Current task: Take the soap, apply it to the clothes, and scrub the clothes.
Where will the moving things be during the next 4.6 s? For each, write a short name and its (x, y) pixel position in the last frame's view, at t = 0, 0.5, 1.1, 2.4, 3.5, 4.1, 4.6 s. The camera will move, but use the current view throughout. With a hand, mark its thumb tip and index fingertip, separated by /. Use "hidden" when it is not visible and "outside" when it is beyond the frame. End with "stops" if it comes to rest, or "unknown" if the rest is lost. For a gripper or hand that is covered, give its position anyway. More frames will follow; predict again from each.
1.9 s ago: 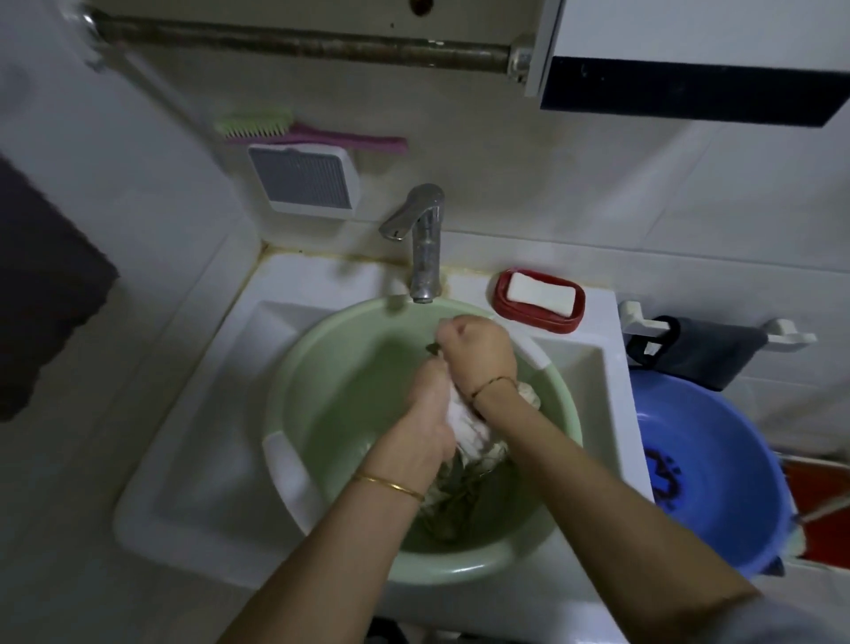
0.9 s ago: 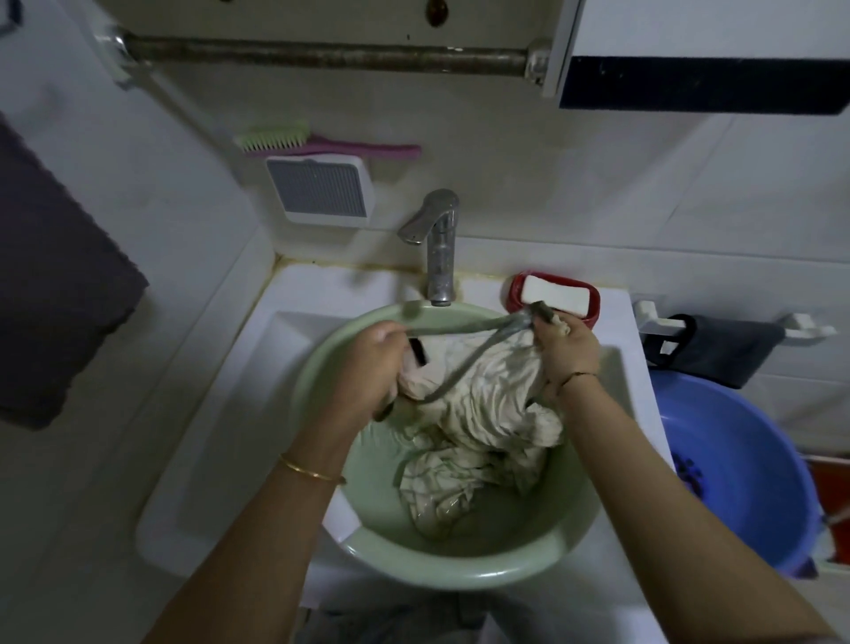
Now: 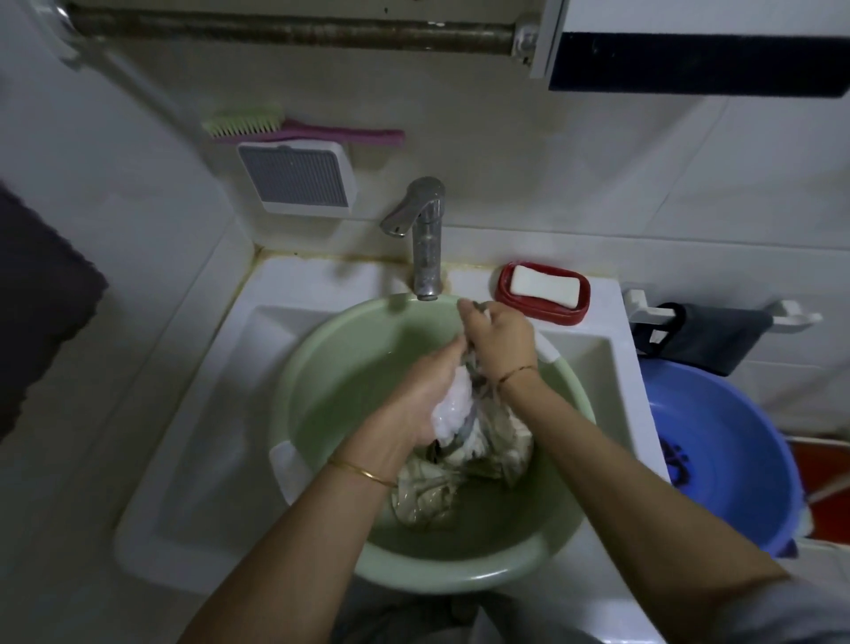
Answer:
cream garment with green pattern: (465, 438) (445, 417) (449, 388) (467, 404) (464, 427) (491, 382) (466, 374)
left hand: (468, 325)/(494, 360) (395, 338)/(386, 331) (438, 304)/(451, 300) (439, 331)/(432, 313) (462, 330)/(486, 343) (503, 269)/(489, 300) (442, 307)/(461, 301)
right hand: (459, 297)/(466, 332) (490, 367)/(506, 355) (524, 295)/(532, 283) (490, 331)/(505, 321) (452, 324)/(454, 343) (526, 273)/(506, 280) (516, 304)/(502, 281)

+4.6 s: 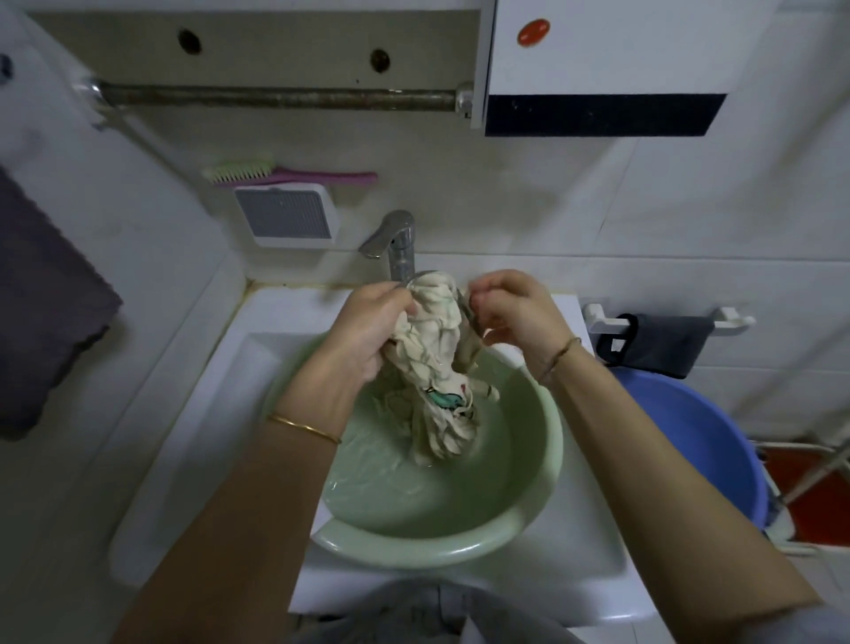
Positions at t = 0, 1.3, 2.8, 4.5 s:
cream garment with green pattern: (436, 369) (443, 430) (443, 386) (436, 423)
left hand: (412, 311)/(427, 305) (419, 325)/(438, 333) (433, 279)/(444, 285) (424, 323)/(444, 332)
right hand: (474, 307)/(463, 289) (405, 321)/(415, 353) (468, 256)/(434, 273) (421, 312)/(415, 335)

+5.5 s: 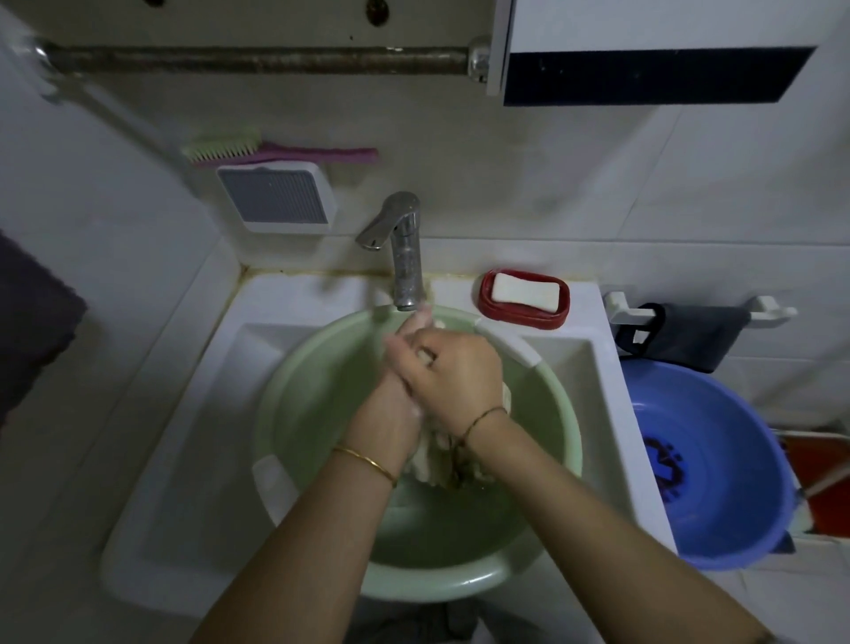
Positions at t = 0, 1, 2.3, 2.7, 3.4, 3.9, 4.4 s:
cream garment with green pattern: (445, 445) (456, 442) (443, 371) (438, 376) (451, 360) (428, 420) (465, 415)
left hand: (435, 310)/(470, 324) (458, 321)/(479, 331) (425, 322)/(425, 311) (405, 342)/(412, 331) (424, 412)/(440, 373) (441, 322)/(455, 330) (437, 324)/(466, 346)
right hand: (388, 324)/(406, 363) (440, 297)/(433, 331) (443, 311)/(440, 310) (459, 292)/(455, 303) (481, 294)/(472, 293) (391, 331)/(409, 353) (446, 320)/(449, 338)

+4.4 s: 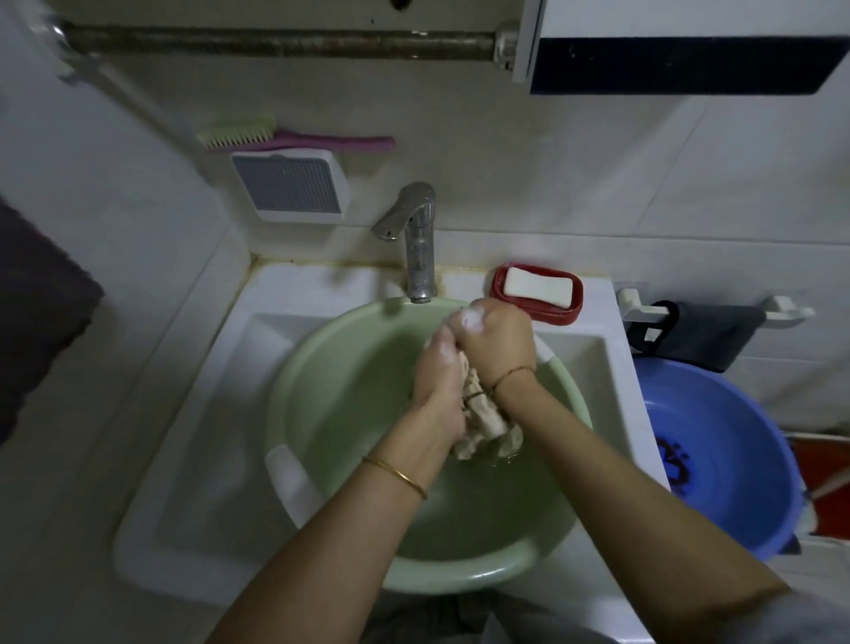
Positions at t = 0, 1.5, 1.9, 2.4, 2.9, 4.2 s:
cream garment with green pattern: (478, 409) (468, 367) (476, 418) (474, 418) (459, 366) (455, 446)
left hand: (451, 316)/(480, 339) (460, 342)/(456, 332) (456, 302)/(486, 318) (473, 299)/(505, 316) (442, 256)/(450, 266) (431, 294)/(479, 317)
right hand: (460, 313)/(463, 331) (543, 264)/(521, 273) (449, 267)/(453, 307) (468, 269)/(469, 315) (461, 300)/(477, 326) (423, 296)/(425, 330)

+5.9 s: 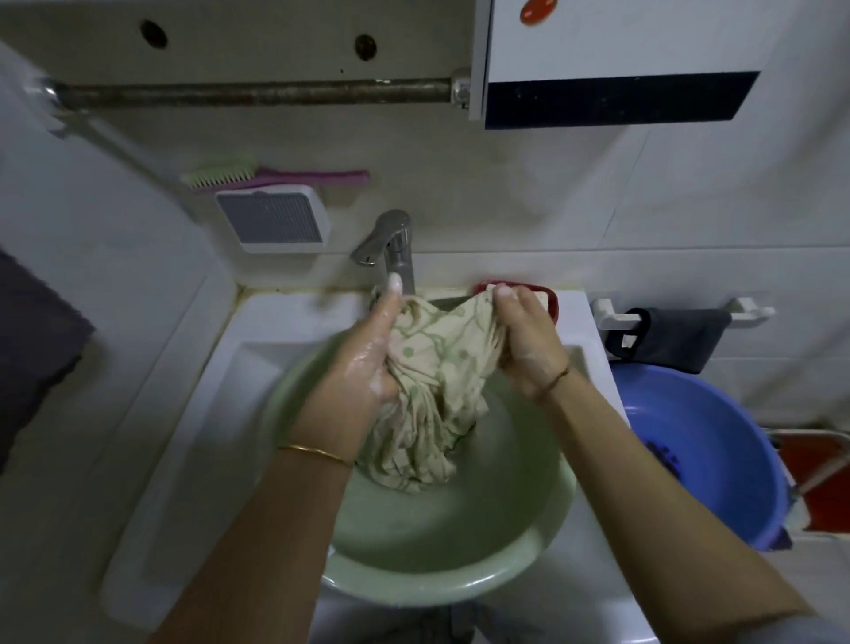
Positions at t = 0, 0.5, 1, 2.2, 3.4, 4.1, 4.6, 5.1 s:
cream garment with green pattern: (432, 382) (428, 397) (423, 412) (455, 425) (461, 373) (447, 387) (390, 374) (415, 385)

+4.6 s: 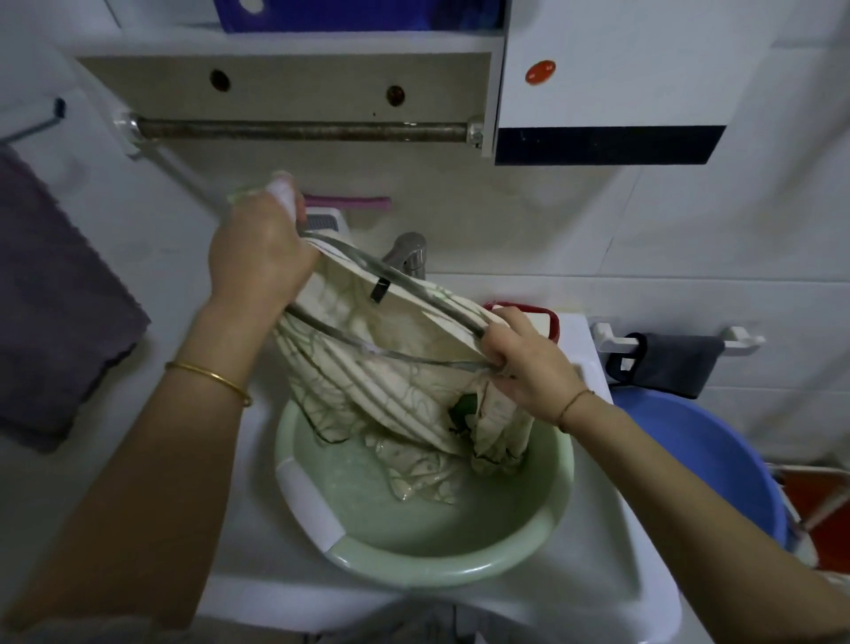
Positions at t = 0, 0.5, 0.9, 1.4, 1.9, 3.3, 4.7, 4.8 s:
cream garment with green pattern: (405, 372) (426, 387) (440, 397) (444, 404) (443, 434) (443, 422) (464, 397) (460, 396)
left hand: (292, 228)/(296, 211) (386, 327)/(374, 308) (375, 322)/(381, 328) (411, 417)/(400, 385) (416, 328)/(447, 345) (426, 323)/(438, 345) (407, 373)/(412, 373) (402, 357)/(418, 361)
right hand: (487, 372)/(483, 356) (507, 292)/(511, 315) (497, 280)/(499, 308) (487, 332)/(474, 337) (430, 371)/(423, 372) (410, 377)/(421, 347) (504, 321)/(509, 328) (499, 333)/(511, 329)

